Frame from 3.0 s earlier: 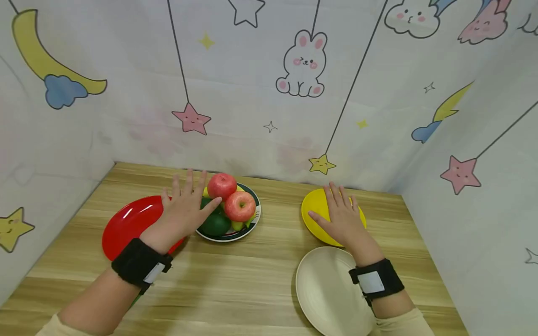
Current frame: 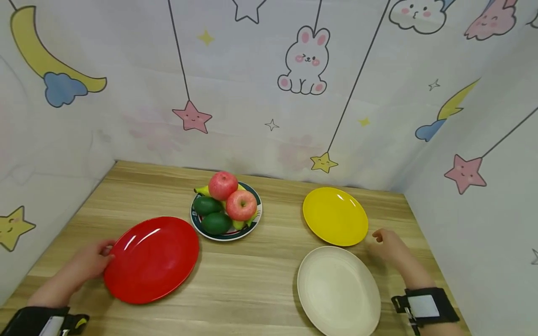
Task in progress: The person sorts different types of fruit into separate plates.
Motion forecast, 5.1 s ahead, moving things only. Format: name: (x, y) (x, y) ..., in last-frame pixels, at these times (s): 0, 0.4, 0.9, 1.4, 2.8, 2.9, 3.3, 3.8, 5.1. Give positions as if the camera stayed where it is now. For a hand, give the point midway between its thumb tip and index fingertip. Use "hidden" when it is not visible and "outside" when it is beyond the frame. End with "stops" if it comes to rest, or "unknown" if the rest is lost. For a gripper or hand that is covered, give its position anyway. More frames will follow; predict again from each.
red plate: (152, 259) (162, 276) (184, 289) (197, 291) (215, 290) (215, 290) (212, 290) stops
cream plate: (339, 291) (339, 291) (339, 291) (339, 291) (339, 291) (339, 292) (335, 292) (316, 291) (299, 291)
left hand: (114, 249) (128, 257) (153, 265) (165, 269) (180, 269) (181, 269) (179, 267) stops
right hand: (366, 239) (371, 253) (371, 259) (370, 258) (365, 265) (364, 269) (358, 280) (342, 280) (324, 276)

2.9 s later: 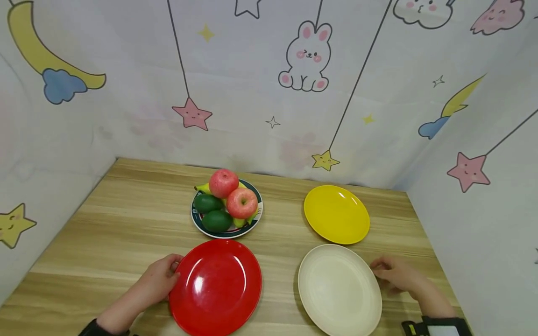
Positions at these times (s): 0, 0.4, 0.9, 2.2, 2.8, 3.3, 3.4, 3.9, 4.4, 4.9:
cream plate: (340, 290) (335, 290) (317, 290) (299, 289) stops
right hand: (366, 268) (359, 278) (343, 279) (325, 274) (336, 250) (350, 215) (351, 208) (352, 199) (360, 210) (356, 212)

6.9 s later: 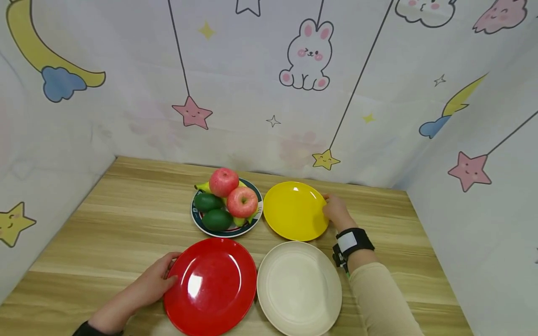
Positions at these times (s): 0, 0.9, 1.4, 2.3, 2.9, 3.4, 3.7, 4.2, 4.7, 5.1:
right hand: (320, 203) (320, 203) (322, 211) (306, 200) (250, 191) (227, 187) (224, 185) (227, 189) (228, 196) (228, 197)

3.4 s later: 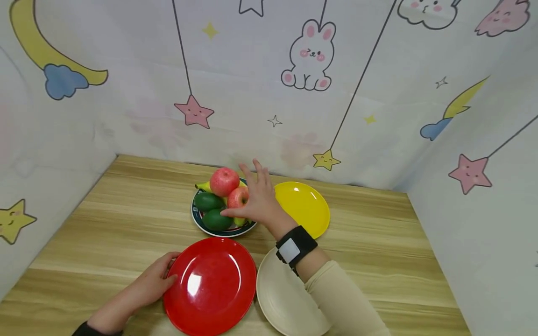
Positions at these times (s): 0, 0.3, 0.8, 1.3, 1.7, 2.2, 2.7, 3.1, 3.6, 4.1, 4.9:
pinkish-red apple: (240, 201) (240, 201) (240, 201) (240, 200) (239, 201) (245, 201) (249, 207) (246, 221) (243, 230) (237, 247) (225, 286)
right hand: (228, 186) (224, 185) (227, 189) (229, 196) (229, 197) (233, 199) (237, 207) (233, 223) (231, 233) (225, 251) (211, 291)

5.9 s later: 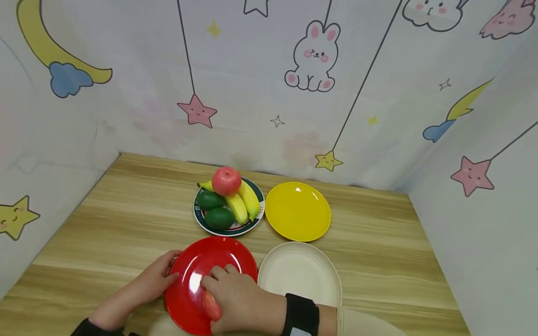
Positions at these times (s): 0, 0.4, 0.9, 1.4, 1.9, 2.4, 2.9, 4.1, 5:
right hand: (203, 312) (203, 311) (203, 310) (203, 308) (203, 307) (203, 307) (198, 310) (204, 221) (225, 181)

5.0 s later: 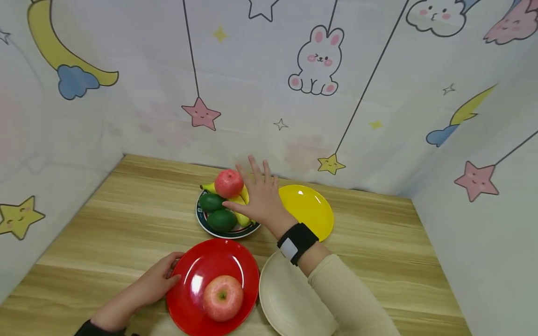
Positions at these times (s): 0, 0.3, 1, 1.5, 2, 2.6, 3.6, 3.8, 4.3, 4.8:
red apple: (229, 184) (229, 184) (229, 184) (226, 183) (225, 184) (219, 193) (220, 232) (221, 239) (219, 247) (217, 249)
right hand: (228, 183) (226, 173) (215, 176) (215, 182) (216, 184) (208, 195) (209, 239) (210, 246) (208, 255) (206, 255)

